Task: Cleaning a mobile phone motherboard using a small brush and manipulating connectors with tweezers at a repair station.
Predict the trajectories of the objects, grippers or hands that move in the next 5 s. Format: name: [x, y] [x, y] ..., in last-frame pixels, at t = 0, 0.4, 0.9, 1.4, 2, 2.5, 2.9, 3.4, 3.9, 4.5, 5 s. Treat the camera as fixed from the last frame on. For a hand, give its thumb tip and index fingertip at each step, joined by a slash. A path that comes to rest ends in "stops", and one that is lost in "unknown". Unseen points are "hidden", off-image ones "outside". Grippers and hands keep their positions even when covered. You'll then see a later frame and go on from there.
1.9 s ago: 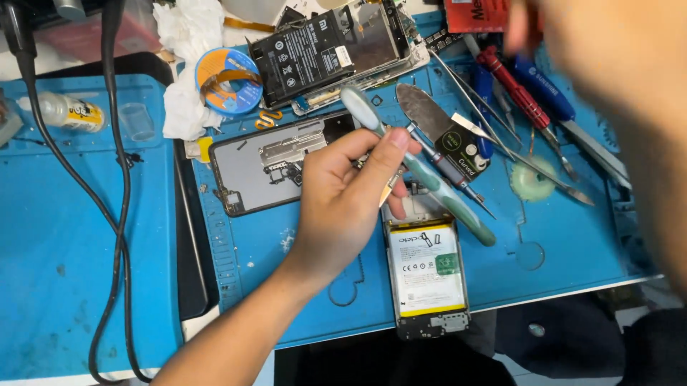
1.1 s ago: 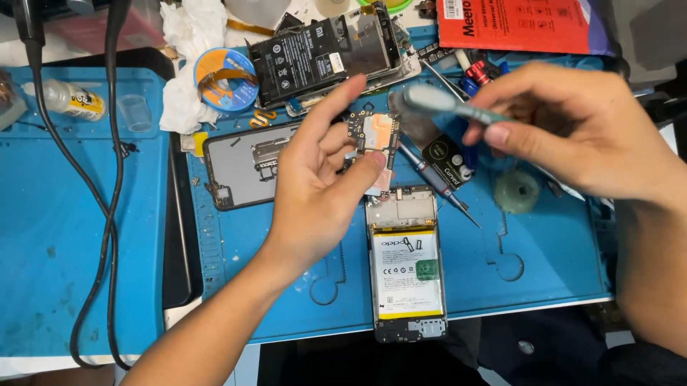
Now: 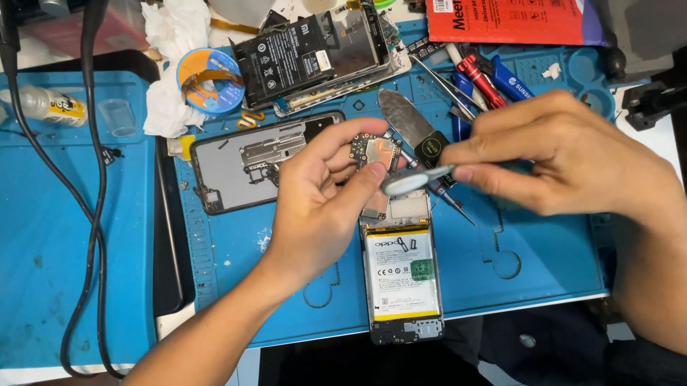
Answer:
green toothbrush: [467, 166] [464, 166] [474, 152] [463, 184] [447, 196] [484, 150] [489, 133] [465, 140] [460, 162] [461, 153] [465, 143]
phone motherboard: [377, 172] [380, 177] [381, 188] [389, 194] [390, 199] [394, 194] [392, 192] [387, 189] [399, 191] [403, 183] [395, 170]
left hand: [385, 164]/[386, 126] [388, 168]/[393, 133] [389, 177]/[398, 141] [399, 187]/[413, 163] [401, 190]/[416, 174] [386, 197]/[415, 161] [382, 194]/[411, 141] [400, 194]/[415, 133] [410, 199]/[402, 134] [408, 198]/[398, 131] [398, 184]/[392, 141]
right hand: [461, 173]/[442, 157] [463, 174]/[438, 166] [469, 167]/[449, 157] [458, 187]/[443, 182] [445, 206]/[433, 202] [476, 163]/[466, 151] [482, 137]/[478, 130] [467, 141]/[464, 136] [438, 169]/[435, 159] [445, 162]/[446, 164] [444, 153]/[454, 161]

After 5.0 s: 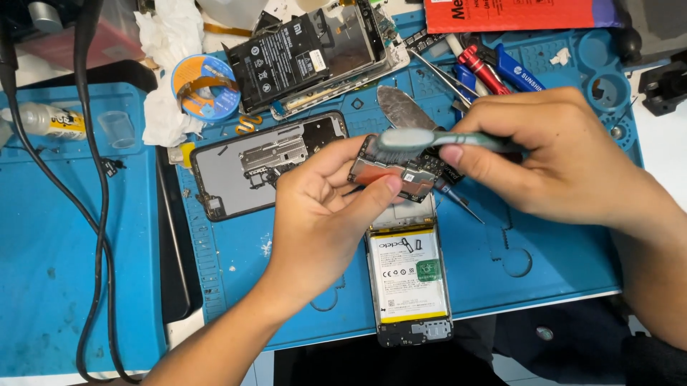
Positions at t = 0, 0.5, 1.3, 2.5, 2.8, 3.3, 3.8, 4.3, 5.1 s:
green toothbrush: [467, 140] [472, 118] [470, 121] [471, 123] [476, 142] [470, 161] [481, 172] [449, 172] [462, 184]
phone motherboard: [395, 172] [387, 177] [378, 187] [368, 219] [368, 219] stops
left hand: [398, 186]/[391, 142] [391, 183]/[393, 140] [389, 171]/[395, 154] [378, 196]/[384, 201] [376, 197]/[383, 194] [371, 198]/[382, 194] [375, 203]/[389, 196] [375, 202]/[384, 194] [375, 197]/[384, 189]
right hand: [445, 153]/[457, 160] [447, 130]/[464, 137] [447, 133]/[474, 132] [447, 134]/[478, 134] [453, 167]/[489, 153] [466, 167]/[482, 163] [468, 170]/[477, 186] [440, 172]/[471, 185] [443, 194]/[467, 177]

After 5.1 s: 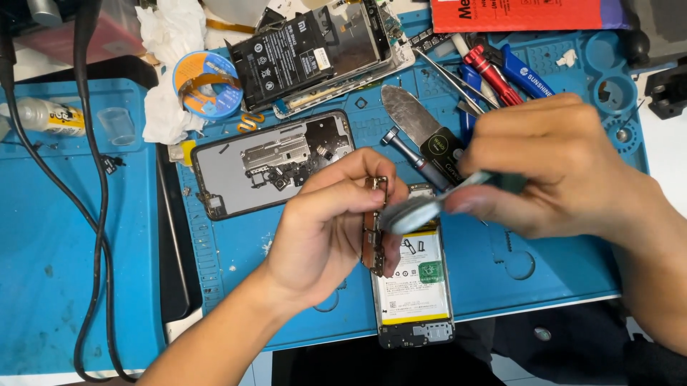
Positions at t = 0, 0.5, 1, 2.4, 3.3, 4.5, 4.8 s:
green toothbrush: [467, 188] [488, 155] [582, 214] [595, 218] [601, 218] [618, 207] [624, 220]
phone motherboard: [375, 226] [381, 232] [422, 241] [445, 225] [445, 221] [458, 234] [453, 239]
left hand: [378, 200]/[388, 191] [382, 207]/[390, 197] [413, 232]/[422, 215] [439, 253]/[448, 162] [434, 242]/[438, 151] [411, 234]/[437, 177] [412, 231]/[439, 183]
right hand: [448, 197]/[472, 181] [477, 159]/[492, 163] [456, 258]/[533, 237] [458, 237]/[539, 237] [465, 238]/[545, 234] [508, 238]/[575, 229] [497, 265]/[572, 244]

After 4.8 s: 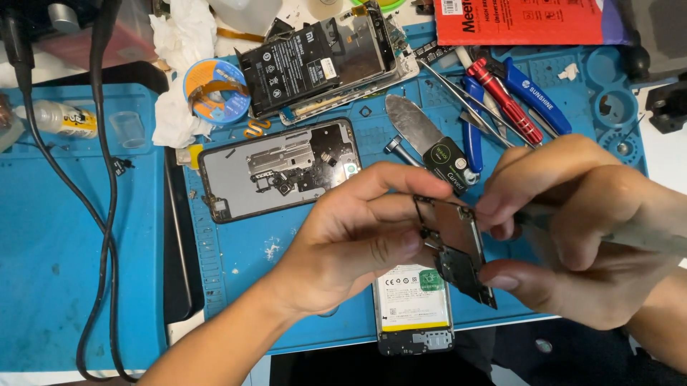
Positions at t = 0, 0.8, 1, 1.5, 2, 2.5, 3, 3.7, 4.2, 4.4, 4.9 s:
green toothbrush: [623, 234] [607, 197] [608, 193] [597, 186] [552, 175] [532, 177] [528, 178] [534, 180] [562, 180] stops
phone motherboard: [454, 248] [449, 249] [447, 241] [449, 236] [441, 239] [441, 243] [440, 244] [442, 244] [457, 239] stops
left hand: [414, 239]/[441, 193] [409, 251]/[418, 237] [411, 258]/[421, 227] [418, 271]/[425, 191] [425, 260]/[415, 182] [431, 267]/[418, 187] [436, 269]/[419, 194] [440, 265]/[420, 193] [428, 242]/[424, 187] [424, 242]/[422, 190] [418, 238]/[419, 189]
right hand: [498, 274]/[572, 256] [501, 258]/[558, 226] [507, 242]/[560, 219] [486, 222]/[548, 218] [466, 216]/[519, 212] [457, 248]/[499, 208] [457, 250]/[496, 209] [459, 245]/[499, 211] [469, 226]/[523, 216] [470, 224]/[527, 216] [472, 221]/[520, 216]

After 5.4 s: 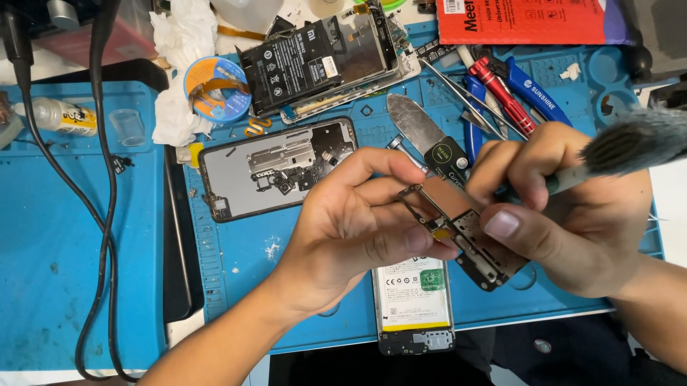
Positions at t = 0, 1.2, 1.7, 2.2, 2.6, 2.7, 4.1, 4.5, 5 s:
green toothbrush: [580, 174] [576, 190] [567, 209] [560, 233] [563, 222] [567, 225] [489, 302] [544, 241] [549, 168]
phone motherboard: [462, 231] [457, 214] [455, 207] [456, 212] [456, 207] [457, 208] [435, 224] [448, 213] [450, 191]
left hand: [419, 240]/[417, 182] [424, 236]/[429, 169] [414, 206]/[416, 193] [409, 210]/[423, 204] [414, 211]/[415, 197] [416, 211]/[410, 197] [405, 214]/[403, 209] [407, 202]/[406, 200] [428, 233]/[431, 191]
right hand: [493, 213]/[537, 201] [475, 218]/[525, 221] [462, 219]/[518, 225] [451, 228]/[510, 239] [454, 220]/[516, 233] [455, 224]/[517, 235] [412, 238]/[452, 253] [433, 255]/[508, 245] [454, 220]/[516, 201]

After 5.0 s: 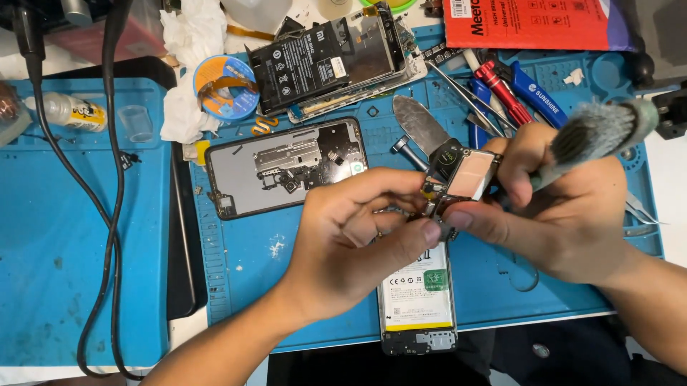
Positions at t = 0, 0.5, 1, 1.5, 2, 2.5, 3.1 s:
green toothbrush: [553, 169] [520, 134] [484, 151] [484, 146] [516, 96] [465, 104] [457, 108]
phone motherboard: [455, 191] [424, 168] [388, 151] [386, 152] [401, 157] [430, 177] [436, 185]
left hand: [433, 231]/[436, 191] [398, 191]/[398, 172] [388, 173]/[385, 159] [386, 169]/[379, 159] [401, 181]/[396, 172] [430, 215]/[434, 180] [434, 221]/[439, 191]
right hand: [458, 219]/[519, 201] [497, 158]/[498, 143] [468, 147]/[462, 126] [474, 149]/[464, 112] [505, 109]/[505, 66] [468, 113]/[461, 94] [457, 124]/[456, 101]

